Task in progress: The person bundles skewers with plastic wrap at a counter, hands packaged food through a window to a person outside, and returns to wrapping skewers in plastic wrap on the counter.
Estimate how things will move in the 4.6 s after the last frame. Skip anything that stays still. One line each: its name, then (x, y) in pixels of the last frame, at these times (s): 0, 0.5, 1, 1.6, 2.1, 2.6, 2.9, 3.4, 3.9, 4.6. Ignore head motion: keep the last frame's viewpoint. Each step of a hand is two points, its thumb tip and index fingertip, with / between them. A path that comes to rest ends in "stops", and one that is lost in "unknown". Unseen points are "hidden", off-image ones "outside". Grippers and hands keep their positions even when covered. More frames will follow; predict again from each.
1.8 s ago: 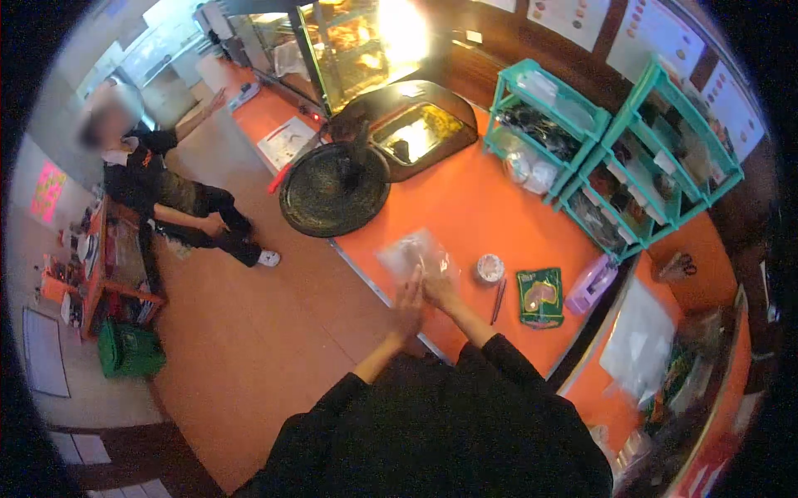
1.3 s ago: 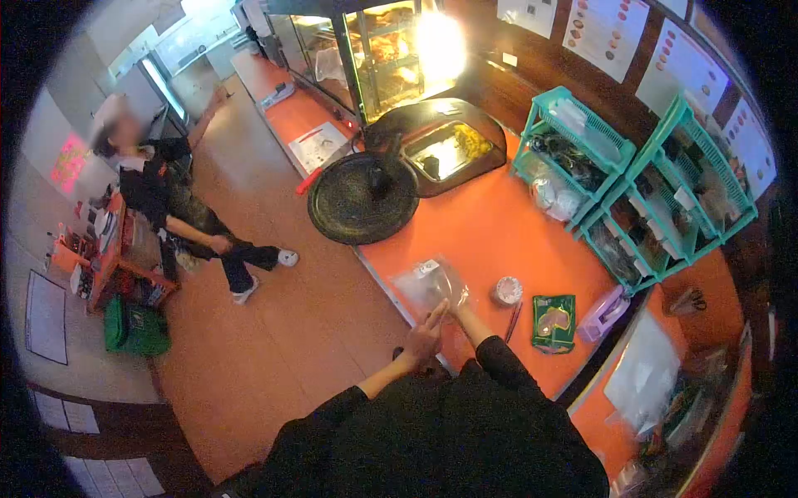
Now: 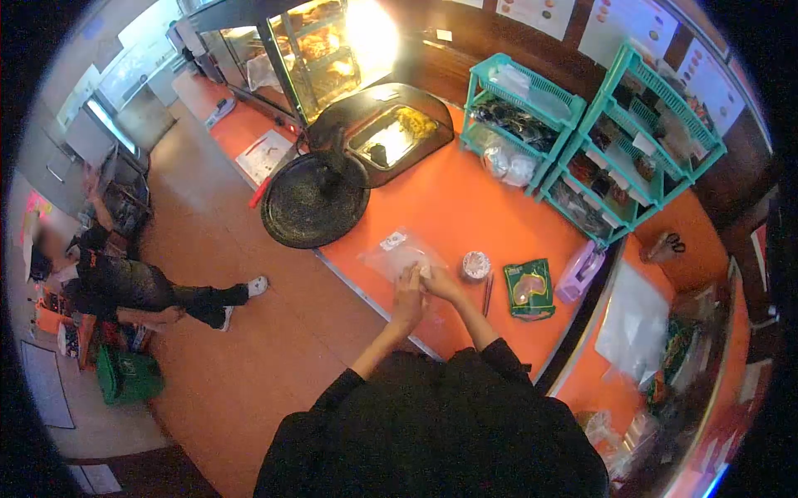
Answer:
bundle of white plastic-wrapped skewers: (416, 266) (420, 270) (420, 277) (419, 287) (421, 284) (424, 283) (423, 293) (420, 300) (429, 320) (453, 335)
left hand: (422, 295)/(420, 266) (413, 293)/(415, 269) (410, 294)/(411, 296) (427, 273)/(433, 281) (429, 271)/(436, 277) (433, 279)/(440, 282) (429, 284)/(433, 286) (429, 295)/(428, 300) (437, 322)/(432, 333) (467, 347)/(456, 358)
right hand: (416, 275)/(421, 274) (421, 269)/(416, 264) (418, 281)/(416, 283) (414, 297)/(413, 292) (414, 290)/(433, 268) (426, 287)/(435, 273) (418, 297)/(424, 280) (439, 283)/(438, 286) (441, 278)/(427, 283) (450, 298)/(427, 303)

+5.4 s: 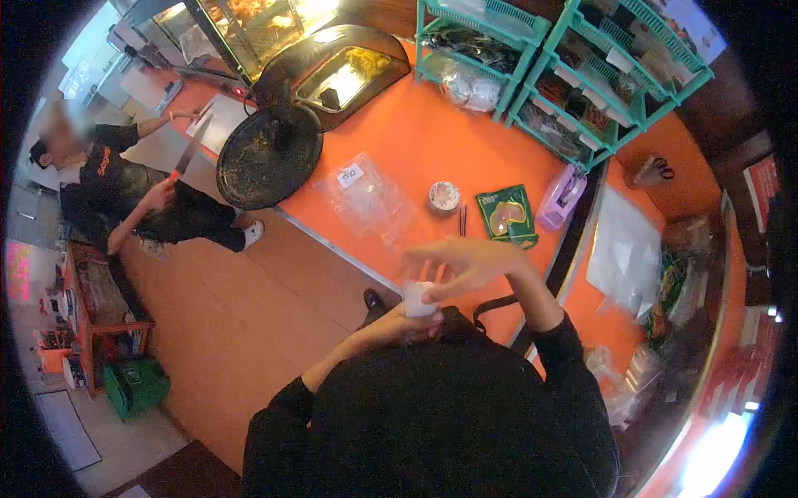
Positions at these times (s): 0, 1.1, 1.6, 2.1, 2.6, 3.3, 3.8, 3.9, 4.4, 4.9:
bundle of white plastic-wrapped skewers: (420, 303) (431, 302) (407, 265) (383, 235) (426, 290) (439, 309) (417, 282) (395, 265) (376, 262) (417, 301)
left hand: (441, 318)/(436, 324) (447, 320)/(442, 326) (427, 271)/(432, 280) (397, 227)/(406, 236) (449, 295)/(453, 300) (458, 320)/(449, 328) (436, 283)/(435, 295) (418, 261)/(424, 278) (398, 255)/(406, 270) (444, 305)/(445, 313)
right hand: (427, 298)/(405, 276) (452, 272)/(447, 269) (466, 186)/(461, 185) (417, 282)/(411, 268) (446, 277)/(412, 266) (459, 288)/(450, 287) (476, 198)/(473, 196) (466, 195)/(464, 192) (411, 307)/(408, 298) (434, 292)/(417, 280)

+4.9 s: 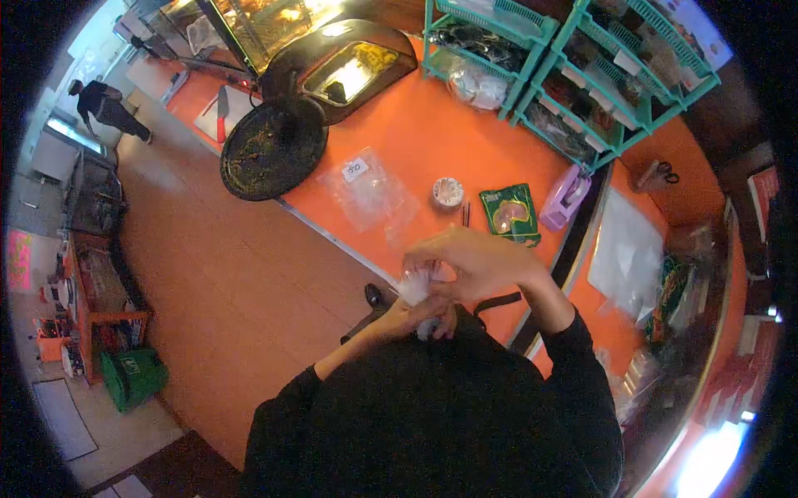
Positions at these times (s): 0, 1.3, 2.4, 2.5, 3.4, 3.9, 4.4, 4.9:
bundle of white plastic-wrapped skewers: (418, 295) (363, 257) (432, 299) (435, 299) (366, 252) (443, 273) (510, 291) (518, 328)
left hand: (445, 301)/(446, 309) (375, 239)/(406, 238) (453, 303)/(454, 304) (459, 306)/(457, 309) (380, 242)/(403, 248) (443, 233)/(459, 238) (516, 262)/(524, 273) (520, 329)/(516, 344)
right hand: (435, 286)/(419, 274) (427, 269)/(431, 259) (443, 292)/(442, 280) (449, 291)/(448, 281) (407, 280)/(404, 272) (455, 260)/(465, 248) (524, 312)/(539, 300) (541, 351)/(565, 348)

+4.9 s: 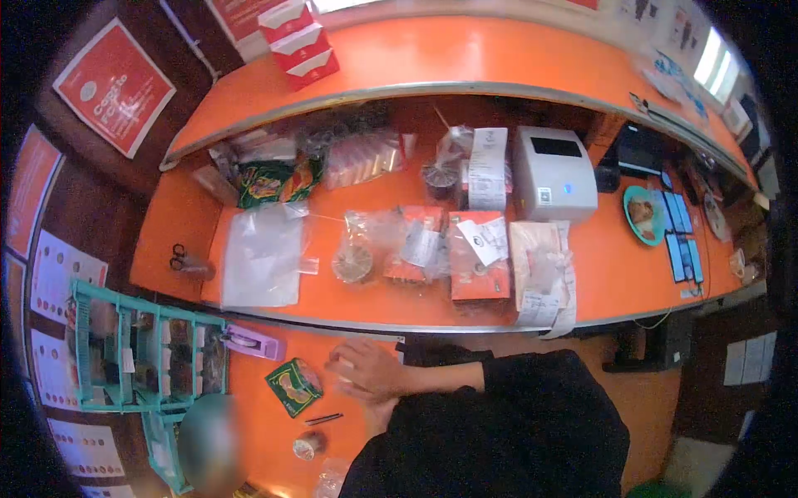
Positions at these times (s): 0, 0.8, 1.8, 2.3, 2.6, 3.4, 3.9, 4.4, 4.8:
bundle of white plastic-wrapped skewers: (345, 401) (383, 362) (385, 411) (400, 368) (411, 360) (407, 363) (407, 366) (412, 363) (409, 370)
bagged food box with receipt: (486, 177) (486, 177) (486, 177) (485, 175) (476, 169) (461, 167) (462, 166) (455, 171) (454, 147)
bagged cup of dark drink: (439, 178) (439, 178) (439, 178) (438, 174) (433, 167) (417, 163) (417, 163) (412, 165) (387, 149)
left hand: (353, 379)/(371, 366) (395, 352)/(400, 352) (375, 398)/(380, 410) (390, 353)/(395, 368) (403, 346)/(408, 358) (399, 350)/(405, 359) (396, 352)/(402, 362) (401, 349)/(410, 361) (397, 358)/(407, 366)
right hand: (341, 393)/(328, 371) (405, 353)/(407, 325) (461, 143)/(469, 121) (445, 137)/(451, 140) (439, 132)/(444, 129) (423, 127)/(425, 124) (417, 127)/(417, 124) (416, 135)/(414, 132) (394, 97)/(396, 94)

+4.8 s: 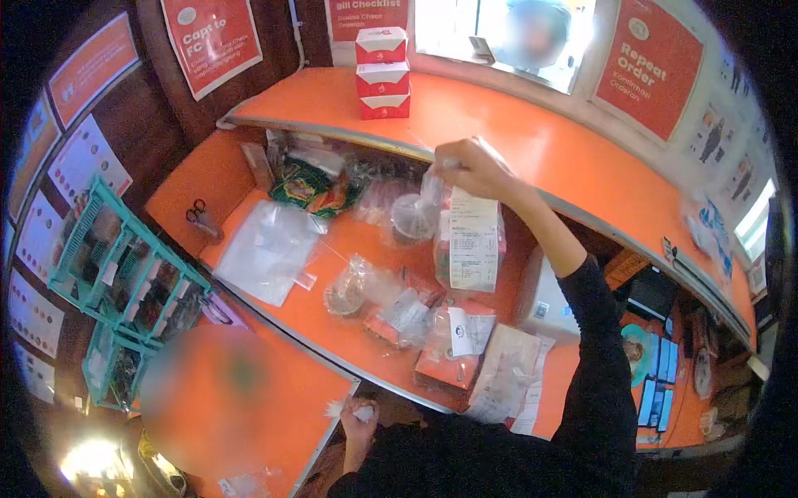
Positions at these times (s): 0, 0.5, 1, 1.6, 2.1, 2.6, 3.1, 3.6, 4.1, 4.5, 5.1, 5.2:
bundle of white plastic-wrapped skewers: (352, 411) (349, 408) (348, 410) (340, 436) (260, 455) (245, 494) (241, 482) (231, 475) (235, 460) (248, 459) (232, 408) (228, 406)
bagged food box with receipt: (471, 243) (504, 272) (570, 136) (527, 121) (403, 280) hidden hidden hidden hidden hidden hidden hidden
bagged cup of dark drink: (413, 219) (386, 257) (489, 123) (483, 91) (311, 239) hidden hidden hidden hidden hidden hidden hidden
left hand: (346, 396)/(351, 407) (343, 393)/(347, 404) (344, 400)/(348, 408) (333, 423)/(343, 433) (252, 444)/(264, 438) (232, 487)/(232, 472) (239, 473)/(237, 458) (222, 463)/(231, 454) (223, 452)/(228, 433) (238, 448)/(250, 433) (231, 430)/(208, 443) (233, 423)/(213, 431)
right hand: (440, 173)/(443, 170) (437, 100)/(448, 110) (518, 7)/(513, 10) (497, 65)/(501, 62) (212, 390)/(200, 359) (256, 496)/(249, 485) (254, 490)/(253, 488) (238, 475)/(245, 473) (229, 451)/(248, 458) (261, 462)/(265, 457) (241, 419)/(245, 415) (237, 418)/(241, 412)

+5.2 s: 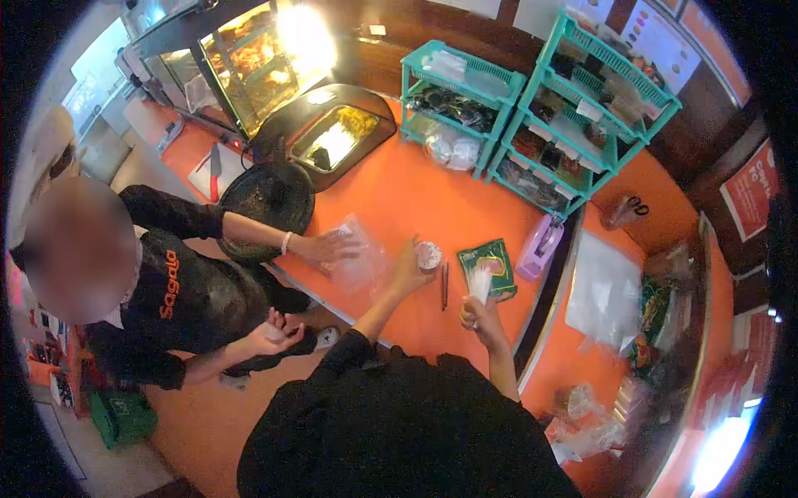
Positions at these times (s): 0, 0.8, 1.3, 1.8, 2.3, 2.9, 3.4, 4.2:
bundle of white plastic-wrapped skewers: (479, 288) (453, 288) (442, 286) (442, 291) (436, 290) (430, 289) (425, 290) (426, 253)
small cup holding wrapped skewers: (428, 258) (438, 277) (426, 272) (426, 276) (427, 285) (429, 294) (423, 296) (423, 258)
left hand: (441, 271)/(422, 238) (436, 283)/(447, 258) (433, 287)/(442, 259) (428, 291)/(449, 271) (440, 307)/(442, 282) (441, 308)/(431, 280) (432, 310)/(422, 278) (433, 271)/(419, 244)
right hand: (465, 298)/(473, 304) (447, 297)/(453, 304) (442, 306)/(450, 312) (445, 306)/(453, 311) (443, 301)/(444, 292) (442, 286)/(444, 269) (422, 288)/(436, 258) (458, 282)/(469, 261)

